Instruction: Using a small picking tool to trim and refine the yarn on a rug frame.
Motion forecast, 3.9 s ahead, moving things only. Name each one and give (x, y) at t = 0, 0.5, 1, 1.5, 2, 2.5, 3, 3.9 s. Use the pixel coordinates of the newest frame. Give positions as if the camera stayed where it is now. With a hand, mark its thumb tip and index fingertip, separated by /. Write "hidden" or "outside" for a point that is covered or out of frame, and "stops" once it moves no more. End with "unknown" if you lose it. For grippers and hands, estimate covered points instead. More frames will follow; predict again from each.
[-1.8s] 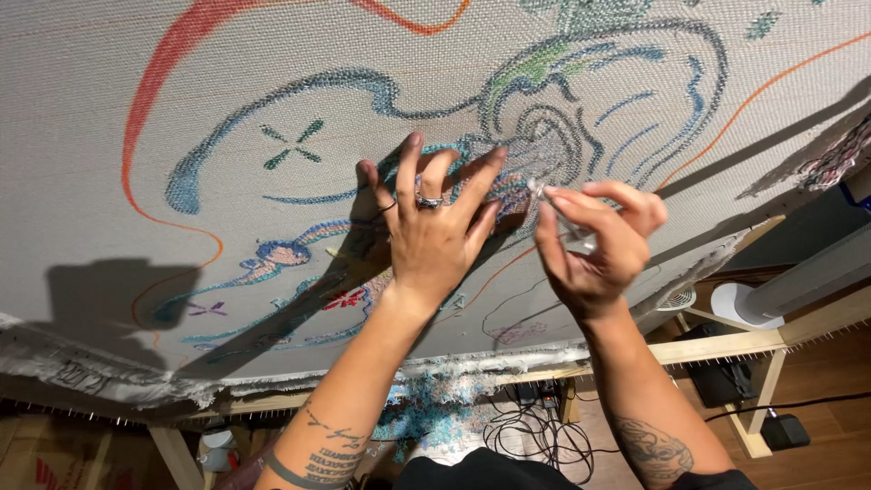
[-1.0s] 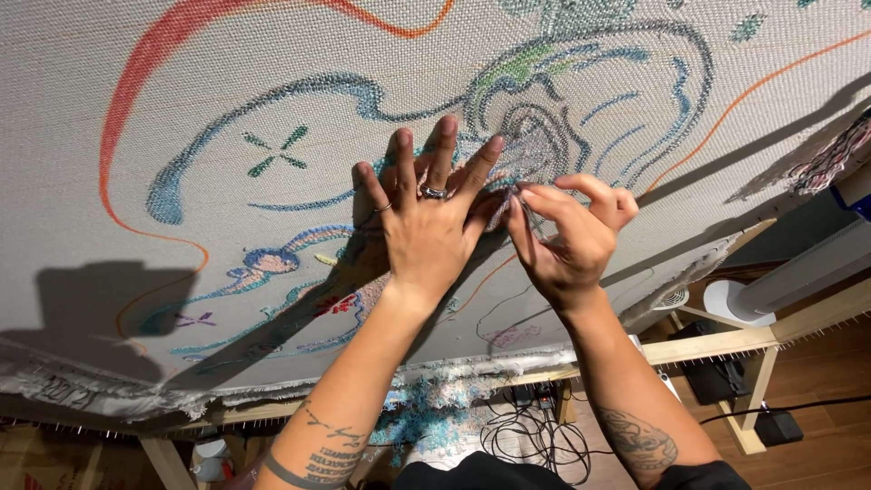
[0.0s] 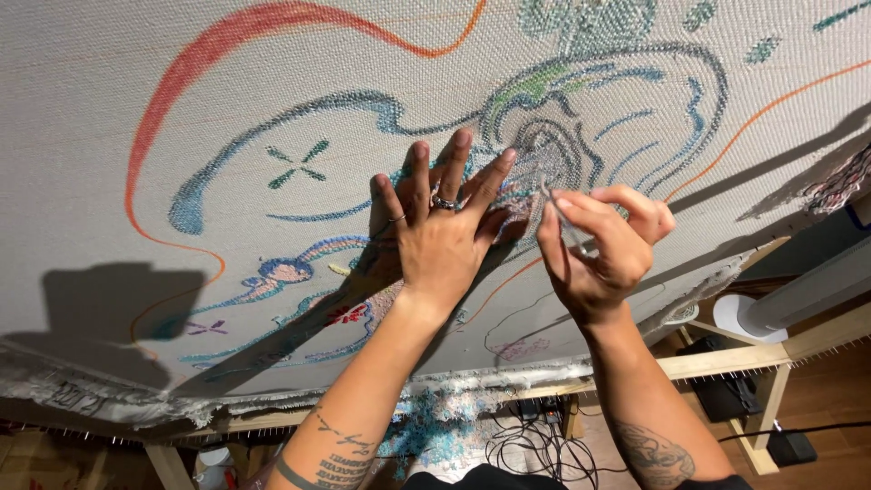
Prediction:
small metal tweezers: (568, 227) (552, 222) (546, 222) (540, 219) (554, 221) (575, 209) (541, 220) (575, 215)
left hand: (519, 212)/(512, 155) (507, 214)/(513, 159) (500, 218)/(513, 159) (499, 220)/(512, 159) (515, 215)/(512, 158) (513, 214)/(511, 160) (514, 210)/(513, 160) (505, 215)/(509, 161)
right hand: (551, 206)/(558, 207) (534, 205)/(535, 204) (528, 204)/(532, 200) (522, 211)/(525, 199) (535, 207)/(540, 203) (560, 193)/(565, 194) (522, 203)/(525, 200) (560, 192)/(564, 195)

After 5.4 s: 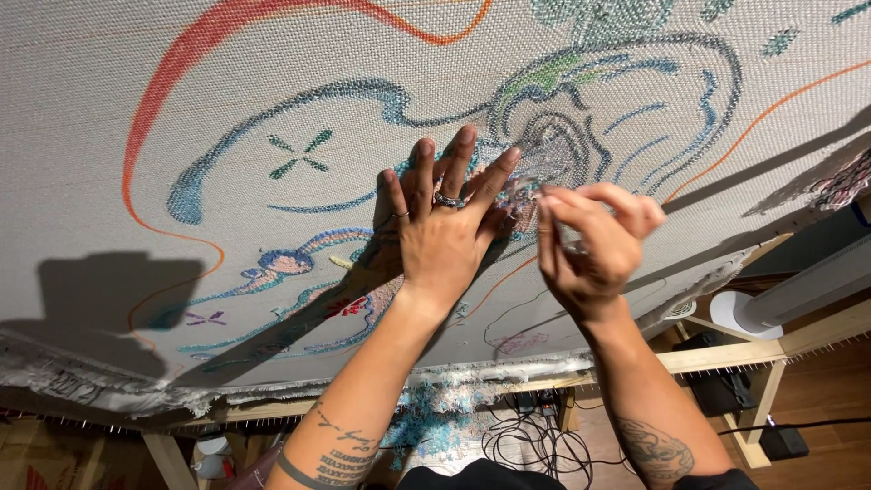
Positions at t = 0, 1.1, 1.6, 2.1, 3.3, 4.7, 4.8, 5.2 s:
small metal tweezers: (562, 223) (556, 219) (537, 217) (536, 214) (565, 220) (548, 216) (545, 213) (540, 205)
right hand: (545, 198)/(541, 205) (534, 202)/(543, 201) (520, 201)/(522, 202) (520, 205)/(528, 202) (545, 205)/(552, 205) (525, 206)/(537, 202) (524, 203)/(534, 198) (525, 199)/(532, 196)

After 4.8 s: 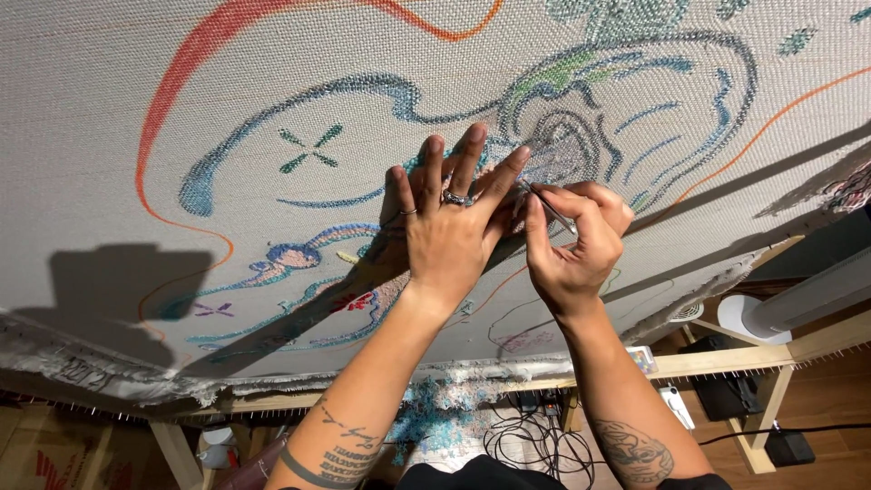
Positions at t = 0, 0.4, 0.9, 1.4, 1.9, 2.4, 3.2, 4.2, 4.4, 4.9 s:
small metal tweezers: (554, 212) (549, 204) (588, 210) (548, 199) (560, 216) (562, 215) (547, 210) (549, 209) (578, 217) (546, 204)
right hand: (533, 201)/(543, 197) (534, 198)/(541, 195) (564, 200)/(577, 195) (533, 194)/(539, 191) (536, 205)/(549, 201) (537, 204)/(545, 201) (529, 201)/(535, 199) (533, 197)/(541, 199) (552, 203)/(561, 198) (529, 198)/(535, 196)

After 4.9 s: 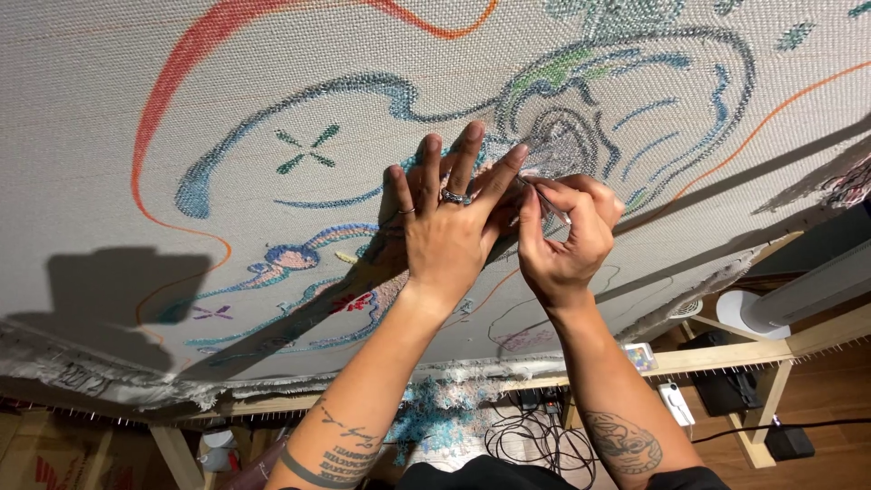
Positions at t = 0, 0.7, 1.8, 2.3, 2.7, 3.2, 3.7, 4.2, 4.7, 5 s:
small metal tweezers: (547, 201) (552, 208) (585, 217) (601, 223) (585, 229) (561, 227) (550, 234) (554, 230) (586, 240) (567, 230)
left hand: (507, 210)/(522, 153) (510, 208)/(521, 155) (498, 216)/(520, 155) (518, 205)/(521, 163) (513, 187)/(512, 183) (490, 210)/(489, 208) (511, 214)/(497, 205) (518, 192)/(508, 189) (521, 176)/(512, 176) (513, 197)/(505, 202)
right hand: (529, 195)/(536, 193) (529, 199)/(542, 194) (559, 196)/(570, 203) (570, 219)/(580, 211) (554, 211)/(569, 209) (538, 210)/(548, 213) (529, 210)/(532, 211) (536, 205)/(539, 214) (567, 219)/(574, 221) (566, 204)/(561, 207)

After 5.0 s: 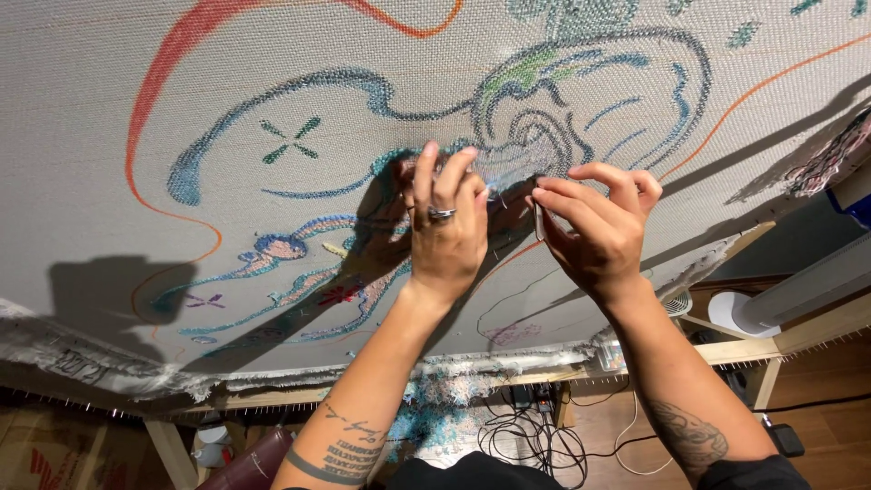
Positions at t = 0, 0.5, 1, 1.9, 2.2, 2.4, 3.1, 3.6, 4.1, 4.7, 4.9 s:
small metal tweezers: (539, 218) (520, 224) (521, 240) (521, 228) (510, 214) (511, 241) (514, 213) (505, 206) (510, 211) (510, 214) (502, 210)
left hand: (489, 187)/(483, 193) (493, 208)/(471, 215) (491, 197)/(476, 186) (476, 203)/(463, 210) (479, 208)/(476, 181) (474, 194)/(485, 159) (476, 191)/(487, 153) (472, 193)/(487, 152) stops
right hand: (538, 193)/(532, 196) (508, 201)/(503, 207) (506, 221)/(504, 229) (506, 206)/(504, 212) (493, 195)/(490, 202) (493, 229)/(493, 228) (495, 193)/(495, 198) (490, 193)/(494, 192) (494, 203)/(500, 198) (491, 201)/(499, 198) (488, 198)/(491, 198)

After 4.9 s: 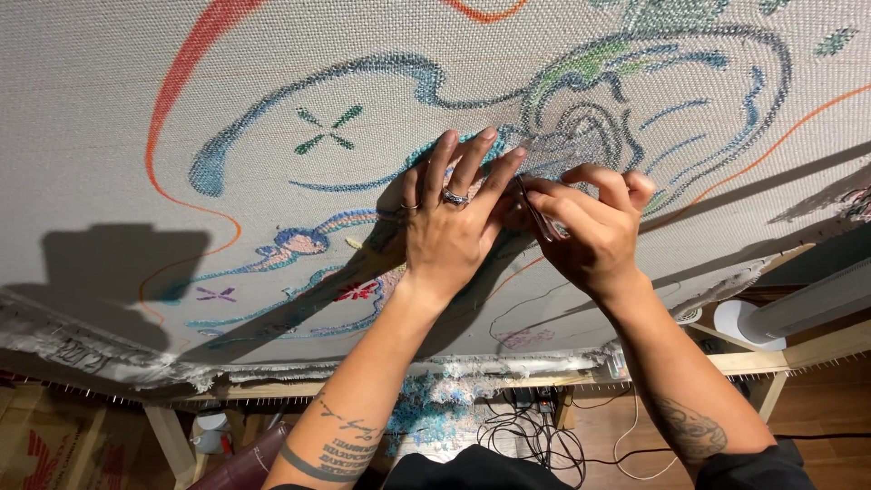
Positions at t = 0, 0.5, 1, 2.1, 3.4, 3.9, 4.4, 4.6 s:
small metal tweezers: (540, 215) (560, 224) (570, 228) (553, 217) (558, 215) (554, 208) (586, 219) (561, 210)
left hand: (500, 193)/(527, 151) (506, 193)/(529, 150) (507, 192)/(527, 151) (512, 194)/(530, 153) (521, 197)/(532, 151) stops
right hand: (527, 202)/(529, 202) (536, 203)/(545, 202) (545, 199)/(552, 204) (536, 194)/(542, 201) (544, 193)/(546, 201) (537, 193)/(547, 197) (562, 193)/(571, 200) (540, 191)/(552, 198)

